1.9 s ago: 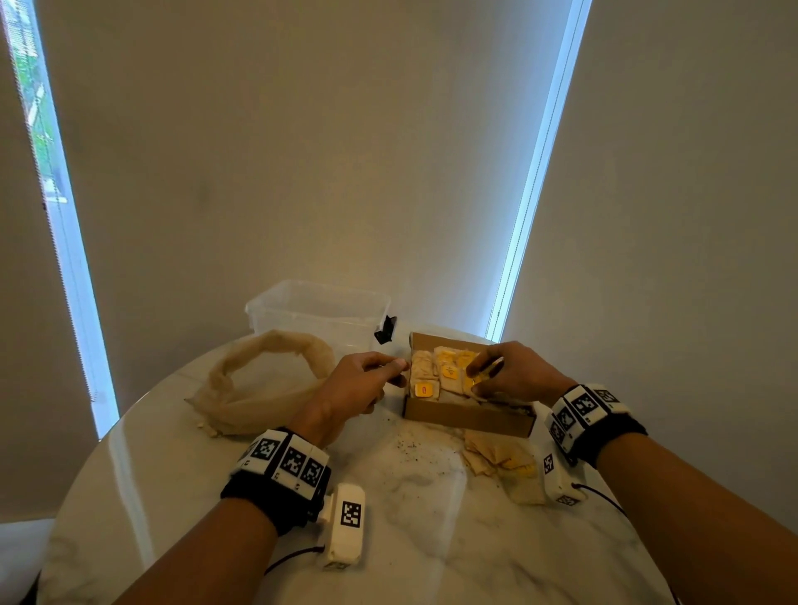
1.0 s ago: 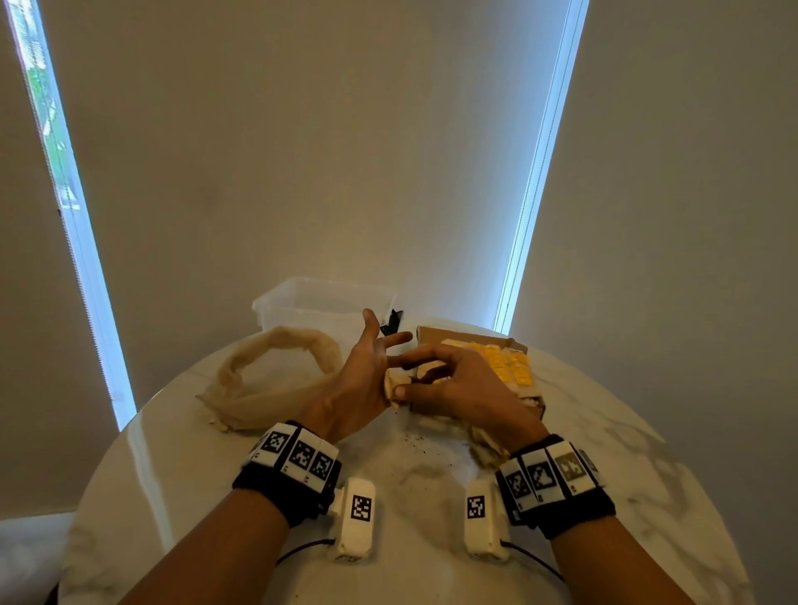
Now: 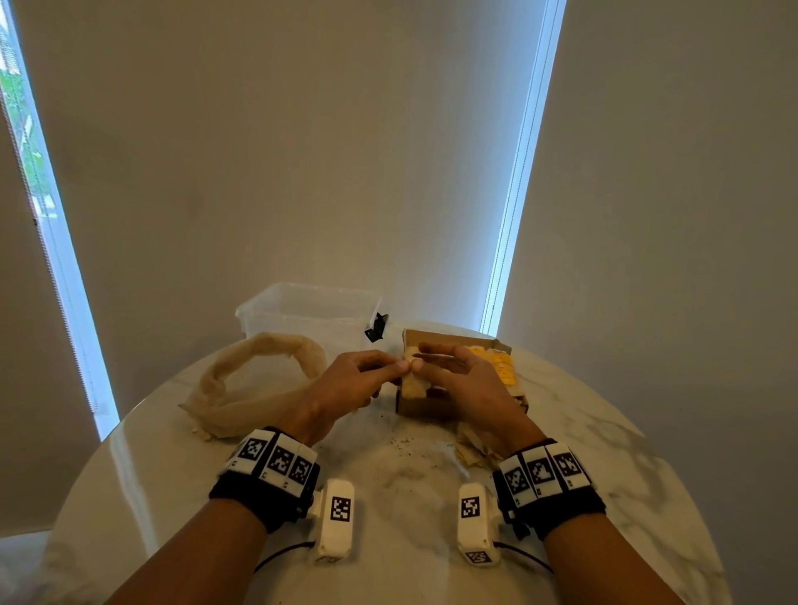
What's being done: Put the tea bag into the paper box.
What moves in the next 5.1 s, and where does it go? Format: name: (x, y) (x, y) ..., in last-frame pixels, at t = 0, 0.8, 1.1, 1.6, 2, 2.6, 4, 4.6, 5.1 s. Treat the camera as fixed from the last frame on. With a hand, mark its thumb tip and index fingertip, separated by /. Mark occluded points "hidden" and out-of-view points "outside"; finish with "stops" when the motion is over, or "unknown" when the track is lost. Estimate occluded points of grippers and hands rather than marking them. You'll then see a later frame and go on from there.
beige tea bag: hidden hidden hidden hidden hidden hidden (412, 364) (408, 371) (458, 333)
left hand: (403, 358)/(406, 364) (401, 349)/(408, 358) (405, 354)/(403, 351) (398, 352)/(398, 350) (385, 346)/(386, 344) (373, 334)/(388, 350) (399, 355)/(399, 348) (395, 352)/(398, 350) (383, 339)/(385, 342)
right hand: (419, 360)/(423, 344) (414, 368)/(414, 353) (424, 365)/(426, 351) (408, 370)/(403, 358) (415, 368)/(411, 358) (411, 384)/(411, 375) (408, 366)/(418, 348) (407, 366)/(410, 351) (465, 330)/(467, 320)

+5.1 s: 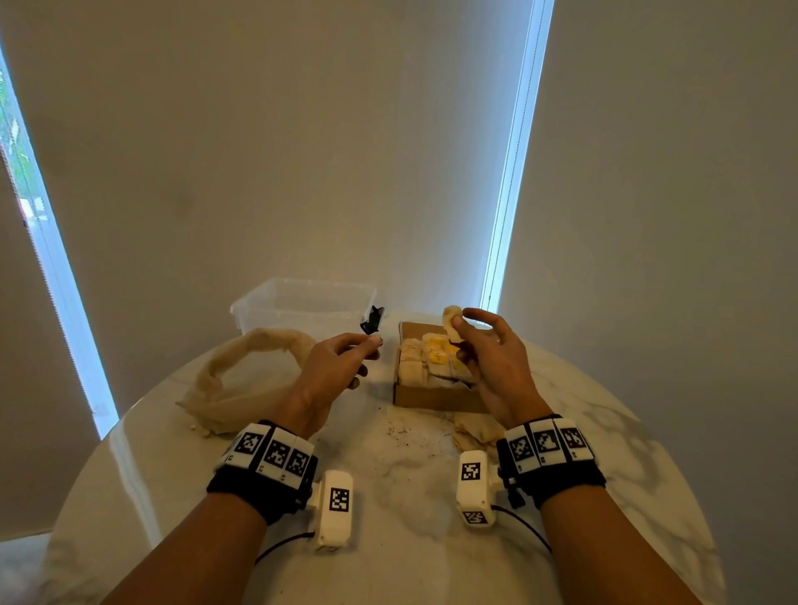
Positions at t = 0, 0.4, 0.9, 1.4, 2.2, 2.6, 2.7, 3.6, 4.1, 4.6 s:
beige tea bag: (453, 323) (414, 353) (406, 362) (404, 357) (401, 366) (409, 347) (431, 313) (405, 369) stops
left hand: (378, 332)/(379, 335) (418, 364)/(417, 345) (389, 337)/(389, 339) (396, 355)/(397, 345) (394, 352)/(395, 345) (388, 340)/(388, 340) (378, 337)/(381, 345) (372, 329)/(382, 347) (353, 315)/(384, 345) (361, 308)/(401, 339)
right hand: (459, 320)/(461, 310) (423, 342)/(426, 332) (410, 348)/(414, 334) (412, 354)/(406, 333) (409, 356)/(407, 344) (416, 345)/(411, 336) (436, 308)/(429, 298) (409, 382)/(404, 368) (415, 365)/(411, 355) (384, 385)/(378, 373)

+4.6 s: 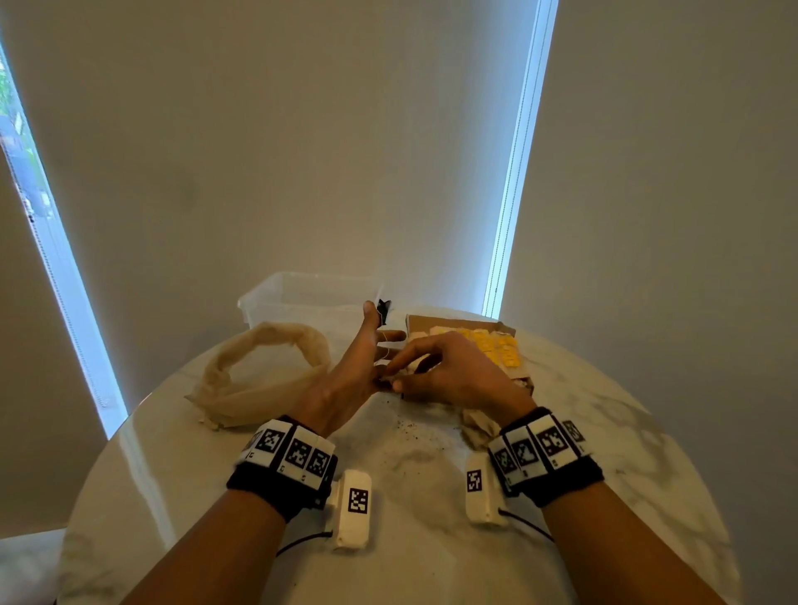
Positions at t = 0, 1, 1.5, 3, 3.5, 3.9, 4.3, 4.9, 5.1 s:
beige tea bag: hidden (426, 358) (432, 371) (423, 361) (465, 260) (434, 329) (418, 361) stops
left hand: (369, 302)/(409, 333) (419, 339)/(415, 331) (423, 370)/(417, 348) (416, 340)/(415, 331) (390, 321)/(386, 314) (362, 305)/(367, 306) (365, 309)/(371, 310) (391, 315)/(394, 319) (463, 377)/(460, 369)
right hand: (393, 380)/(387, 367) (444, 349)/(444, 336) (429, 362)/(432, 348) (432, 344)/(427, 332) (469, 249)/(458, 241) (439, 319)/(426, 313) (417, 367)/(410, 357) (433, 349)/(428, 339) (487, 329)/(482, 319)

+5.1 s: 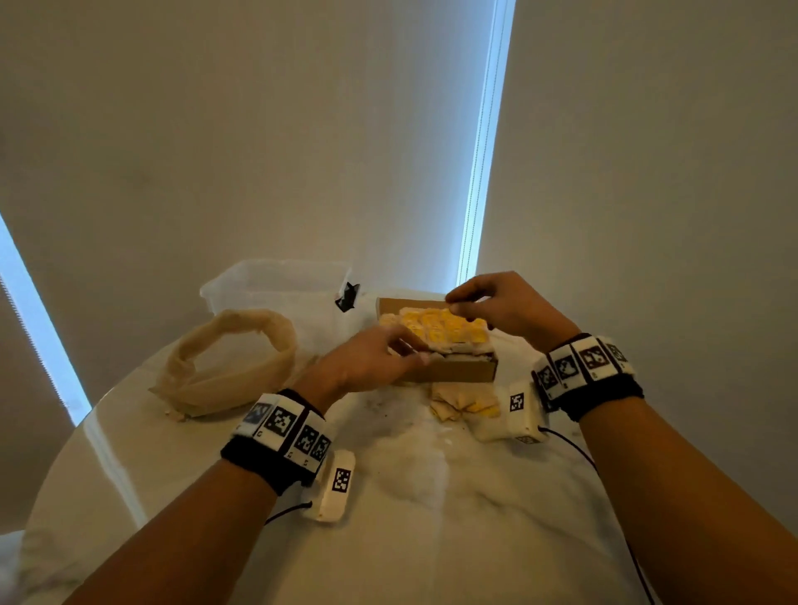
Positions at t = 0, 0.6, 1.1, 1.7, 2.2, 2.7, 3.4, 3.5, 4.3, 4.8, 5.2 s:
bunch of tea bags: (465, 403) (489, 407) (395, 337) (373, 342) (363, 357) (353, 350) (350, 348) (350, 349) (356, 348) stops
beige tea bag: hidden hidden hidden (395, 320) (391, 337) (389, 340) (388, 344) (387, 344) (389, 338) hidden hidden
left hand: (430, 354)/(428, 347) (495, 423)/(494, 403) (402, 327)/(401, 323) (386, 330)/(385, 324) (357, 333)/(379, 329) (347, 330)/(368, 325) (345, 328)/(366, 323) (345, 328)/(366, 322) (345, 325)/(363, 323) (352, 325)/(367, 322) (356, 318)/(371, 325)
right hand: (453, 307)/(448, 297) (515, 300)/(511, 291) (409, 300)/(407, 295) (410, 304)/(409, 293) (409, 312)/(396, 307) (390, 335)/(383, 315) (384, 352)/(382, 338) (383, 348)/(384, 337) (387, 313)/(383, 310) (360, 360)/(361, 345) (383, 324)/(387, 310)

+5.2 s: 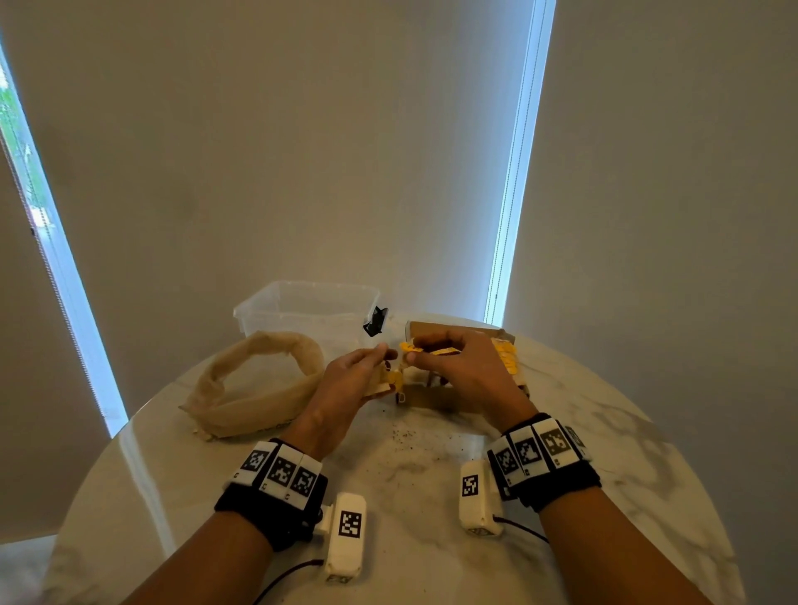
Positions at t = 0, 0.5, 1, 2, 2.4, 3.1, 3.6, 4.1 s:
bunch of tea bags: (385, 378) (383, 378) (390, 385) (393, 410) (393, 408) (385, 381) (374, 374) (374, 374)
tea bag with yellow tag: (415, 353) (415, 363) (413, 359) (446, 356) (440, 368) hidden hidden hidden
tea bag with yellow tag: hidden hidden hidden hidden hidden (401, 381) (415, 363) (414, 374)
left hand: (382, 343)/(397, 351) (399, 353)/(404, 357) (402, 358)/(406, 359) (406, 385)/(410, 378) (406, 385)/(410, 378) (386, 349)/(397, 350) (385, 355)/(397, 348) (405, 359)/(407, 366)
right hand: (409, 351)/(414, 337) (404, 361)/(404, 343) (416, 348)/(415, 336) (448, 371)/(443, 355) (439, 376)/(433, 359) (408, 361)/(409, 356) (432, 354)/(424, 342) (429, 355)/(433, 338)

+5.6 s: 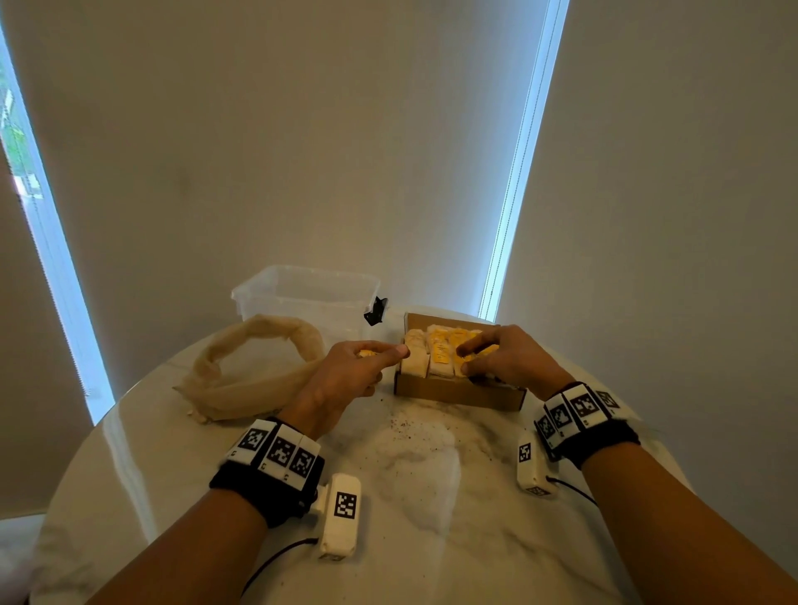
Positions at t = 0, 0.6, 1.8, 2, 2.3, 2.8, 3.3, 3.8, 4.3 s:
bunch of tea bags: (367, 355) hidden (378, 348) (380, 355) (384, 359) (384, 359) (379, 357) stops
tea bag with yellow tag: hidden hidden (418, 354) (416, 363) (410, 364) (422, 356) (472, 328) (491, 362) (491, 364)
left hand: (401, 342)/(401, 346) (386, 321)/(403, 341) (409, 331)/(407, 350) (413, 347)/(406, 373) (410, 352)/(404, 377) (416, 355)/(416, 362) (408, 355)/(408, 364) (404, 352)/(406, 364) (403, 350)/(408, 363)
right hand: (462, 370)/(456, 352) (466, 358)/(468, 343) (429, 350)/(426, 338) (425, 352)/(422, 341) (423, 360)/(419, 343) (436, 340)/(435, 331) (482, 328)/(474, 315) (495, 365)/(487, 350) (485, 377)/(482, 357)

